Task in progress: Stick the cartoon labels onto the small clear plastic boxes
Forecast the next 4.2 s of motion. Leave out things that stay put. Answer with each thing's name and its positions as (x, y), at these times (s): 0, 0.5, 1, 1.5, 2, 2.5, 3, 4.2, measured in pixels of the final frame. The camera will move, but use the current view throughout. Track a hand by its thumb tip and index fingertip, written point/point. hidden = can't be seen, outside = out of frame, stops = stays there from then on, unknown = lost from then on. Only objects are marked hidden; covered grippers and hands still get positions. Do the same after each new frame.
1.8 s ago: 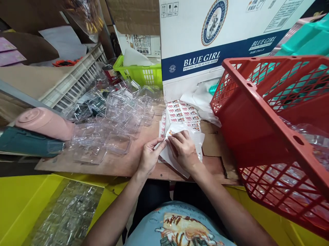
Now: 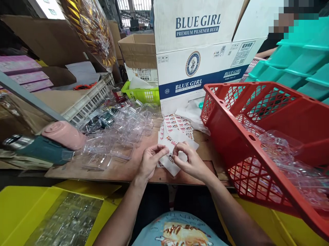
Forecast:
small clear plastic box: hidden hidden (155, 161) (164, 155) (166, 158) stops
pink cartoon label: (173, 143) (180, 146) (170, 129) (168, 158) (168, 159) (167, 157) (167, 157) (171, 161)
left hand: (166, 148)/(166, 149) (145, 150)/(139, 143) (144, 148)/(151, 154) (167, 158)/(167, 152) (173, 163)/(174, 154) (172, 163)/(173, 155) (171, 163)/(172, 155) (168, 160)/(171, 161)
right hand: (176, 154)/(176, 156) (184, 145)/(184, 148) (156, 173)/(172, 136) (187, 175)/(176, 159) (185, 173)/(176, 162) (181, 171)/(175, 159) (179, 170)/(174, 159) (176, 176)/(175, 163)

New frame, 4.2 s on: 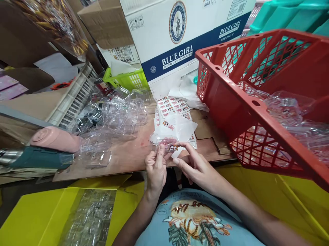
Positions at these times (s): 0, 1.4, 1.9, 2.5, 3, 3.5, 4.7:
nearly empty white label backing sheet: (176, 131) (176, 131) (170, 140) (171, 142) (169, 126) stops
small clear plastic box: (166, 143) (284, 104) stops
pink cartoon label: (169, 126) (169, 126) (169, 126) (162, 124) (171, 118) hidden (163, 138)
left hand: (164, 146)/(168, 145) (191, 122)/(193, 114) (159, 128)/(161, 128) (163, 127)/(165, 125) (162, 118)/(172, 124) (140, 146)/(123, 132) (159, 146)/(159, 140)
right hand: (174, 160)/(173, 147) (225, 193)/(215, 176) (170, 118)/(170, 103) (164, 124)/(163, 127) (174, 118)/(177, 115) unknown

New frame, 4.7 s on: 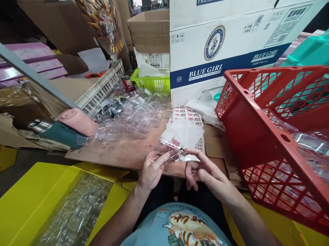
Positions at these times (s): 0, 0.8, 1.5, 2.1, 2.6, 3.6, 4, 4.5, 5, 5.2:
nearly empty white label backing sheet: (182, 135) (182, 135) (182, 135) (182, 135) (182, 135) (183, 136) (202, 111) (211, 100) hidden hidden
small clear plastic box: (169, 150) (173, 154) (172, 154) (170, 155) (171, 151) (320, 146) stops
pink cartoon label: (177, 146) (174, 155) (173, 155) (174, 156) (191, 175) hidden hidden hidden hidden hidden
left hand: (170, 153)/(172, 148) (177, 160)/(179, 151) (177, 160)/(179, 151) (169, 152)/(176, 152) (183, 184)/(187, 180) (187, 134)/(187, 121) (202, 116)/(205, 105) (216, 87)/(218, 86) unknown
right hand: (199, 166)/(185, 150) (188, 170)/(180, 157) (187, 169)/(179, 158) (183, 167)/(177, 157) (210, 233)/(241, 194) (190, 133)/(195, 124) (209, 111)/(205, 112) (203, 132)/(211, 117) (197, 138)/(194, 124) (194, 140)/(190, 131)

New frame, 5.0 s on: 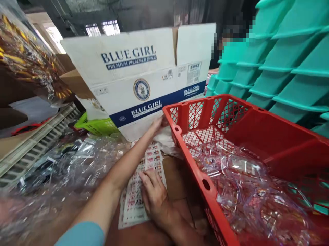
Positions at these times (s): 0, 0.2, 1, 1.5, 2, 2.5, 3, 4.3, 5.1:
full sheet of cartoon labels: (141, 186) (141, 186) (141, 186) (141, 186) (141, 186) (142, 191) (131, 191) (123, 219) (135, 204)
pink cartoon label: hidden hidden hidden hidden hidden hidden hidden (114, 189) (137, 169)
right hand: (147, 187)/(139, 172) (149, 186)/(145, 175) (140, 169)/(145, 158) (140, 175)/(143, 172) (135, 163)/(139, 160) (139, 176)/(143, 164) (136, 216)/(133, 210) (120, 189)/(123, 188) (136, 170)/(137, 173)

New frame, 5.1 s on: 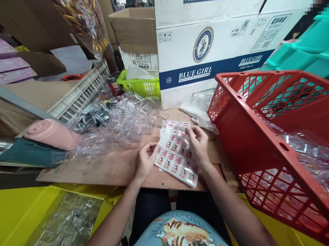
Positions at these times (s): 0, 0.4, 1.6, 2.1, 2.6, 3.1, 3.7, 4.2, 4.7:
small clear plastic box: hidden (151, 117) (153, 123) (167, 134) (181, 152) (179, 153) (176, 153) (173, 155) (162, 146)
pink cartoon label: (184, 130) (168, 139) (184, 130) (185, 107) (179, 157) (179, 157) (177, 156) (178, 159) (167, 151)
left hand: (160, 148)/(159, 144) (165, 139)/(170, 136) (158, 124)/(157, 125) (163, 133)/(167, 132) (184, 164)/(183, 154) (185, 165)/(186, 155) (182, 165)/(183, 154) (175, 154)/(182, 154) (171, 152)/(173, 153)
right hand: (188, 129)/(185, 134) (176, 153)/(172, 147) (177, 143)/(181, 131) (174, 141)/(182, 118) (197, 177)/(185, 163) (196, 174)/(185, 163) (191, 171)/(182, 163) (190, 171)/(181, 164) (192, 172)/(197, 153)

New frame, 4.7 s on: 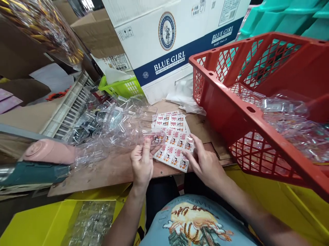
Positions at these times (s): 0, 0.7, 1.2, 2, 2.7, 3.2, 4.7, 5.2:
full sheet of cartoon labels: (174, 148) (174, 148) (174, 148) (174, 136) (171, 132) (172, 132) (176, 130) (176, 130)
small clear plastic box: (152, 137) outside (279, 106) stops

